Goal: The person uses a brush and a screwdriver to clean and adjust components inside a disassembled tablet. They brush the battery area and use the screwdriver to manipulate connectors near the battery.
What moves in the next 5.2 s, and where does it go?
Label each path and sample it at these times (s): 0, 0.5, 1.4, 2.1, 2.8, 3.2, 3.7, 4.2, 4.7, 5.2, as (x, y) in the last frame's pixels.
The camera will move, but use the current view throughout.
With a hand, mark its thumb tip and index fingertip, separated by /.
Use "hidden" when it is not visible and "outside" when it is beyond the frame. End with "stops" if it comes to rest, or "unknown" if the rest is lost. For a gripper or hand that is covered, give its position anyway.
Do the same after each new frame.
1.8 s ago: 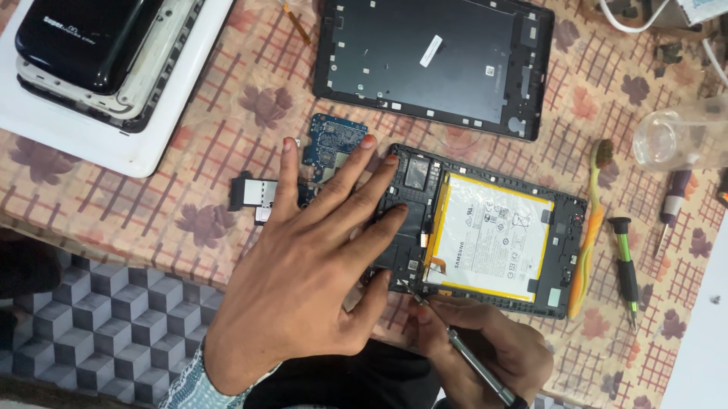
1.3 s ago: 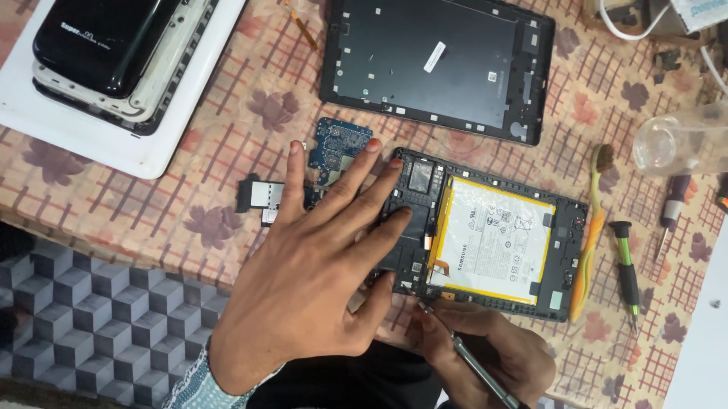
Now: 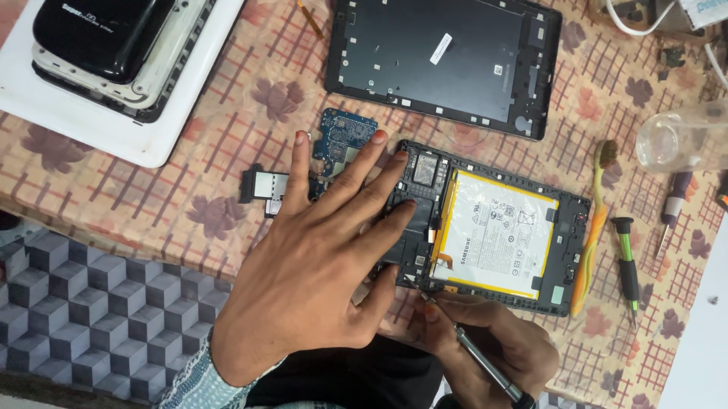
silver precision screwdriver: (473, 349) (479, 357) (472, 348) (475, 338) (471, 337) (573, 336) (668, 336) (645, 330) (646, 319) (640, 334)
orange and yellow toothbrush: (596, 227) (596, 227) (596, 227) (596, 227) (596, 227) (596, 227) (596, 227) (596, 227) (642, 228) (585, 263)
green and black screwdriver: (628, 272) (628, 272) (628, 272) (628, 272) (628, 272) (628, 272) (639, 276) (551, 284) (652, 258) (621, 259)
left hand: (389, 273)/(399, 214) (387, 279)/(401, 216) (387, 273)/(397, 213) (392, 267)/(401, 212) (395, 266)/(403, 210) (391, 271)/(404, 217) (385, 287)/(406, 215) (389, 272)/(401, 206) (403, 268)/(418, 213) (393, 267)/(408, 207)
right hand: (431, 317)/(446, 309) (437, 318)/(448, 310) (436, 314)/(448, 307) (441, 304)/(448, 305) (433, 302)/(445, 298) (541, 307)/(549, 306) (626, 286)/(635, 290) (555, 290)/(563, 289) (613, 277)/(639, 279) (566, 302)/(581, 303)

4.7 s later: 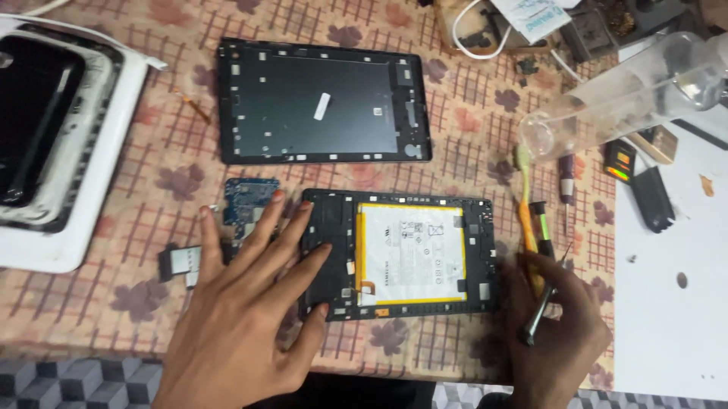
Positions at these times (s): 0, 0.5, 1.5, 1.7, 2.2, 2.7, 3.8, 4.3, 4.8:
silver precision screwdriver: (544, 301) (565, 313) (453, 350) (470, 351) (466, 353) (469, 360) (532, 289) (487, 231) (487, 231)
orange and yellow toothbrush: (526, 222) (508, 261) (405, 311) (420, 308) (411, 304) (412, 310) (516, 237) (506, 225) (506, 225)
green and black screwdriver: (545, 244) (526, 243) stops
clear spray bottle: (626, 97) (626, 97) (626, 97) (626, 97) (626, 97) (626, 97) (626, 97) (626, 97) (692, 256)
left hand: (315, 309)/(320, 255) (306, 310)/(312, 252) (331, 377)/(318, 300) outside/(318, 265) outside/(315, 255) outside/(315, 253) (346, 319)/(282, 192) (330, 307)/(276, 203) (351, 318)/(289, 197)
right hand: (519, 269)/(539, 266) (503, 301)/(517, 299) (422, 330)/(415, 315) (423, 330)/(419, 314) (421, 326)/(415, 308) (421, 328)/(417, 312) (521, 272)/(535, 248) (577, 234)/(624, 176) (694, 255)/outside

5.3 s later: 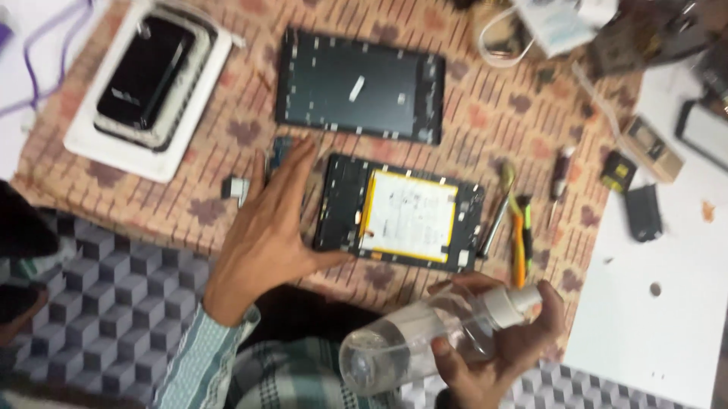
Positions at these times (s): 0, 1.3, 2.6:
clear spray bottle: (432, 335) (337, 337) (355, 341)
left hand: (347, 263)/(308, 143) (311, 390)/(307, 321) (329, 344)/(326, 330)
right hand: (440, 332)/(544, 284) (305, 305)/(370, 249) (340, 310)/(390, 264)

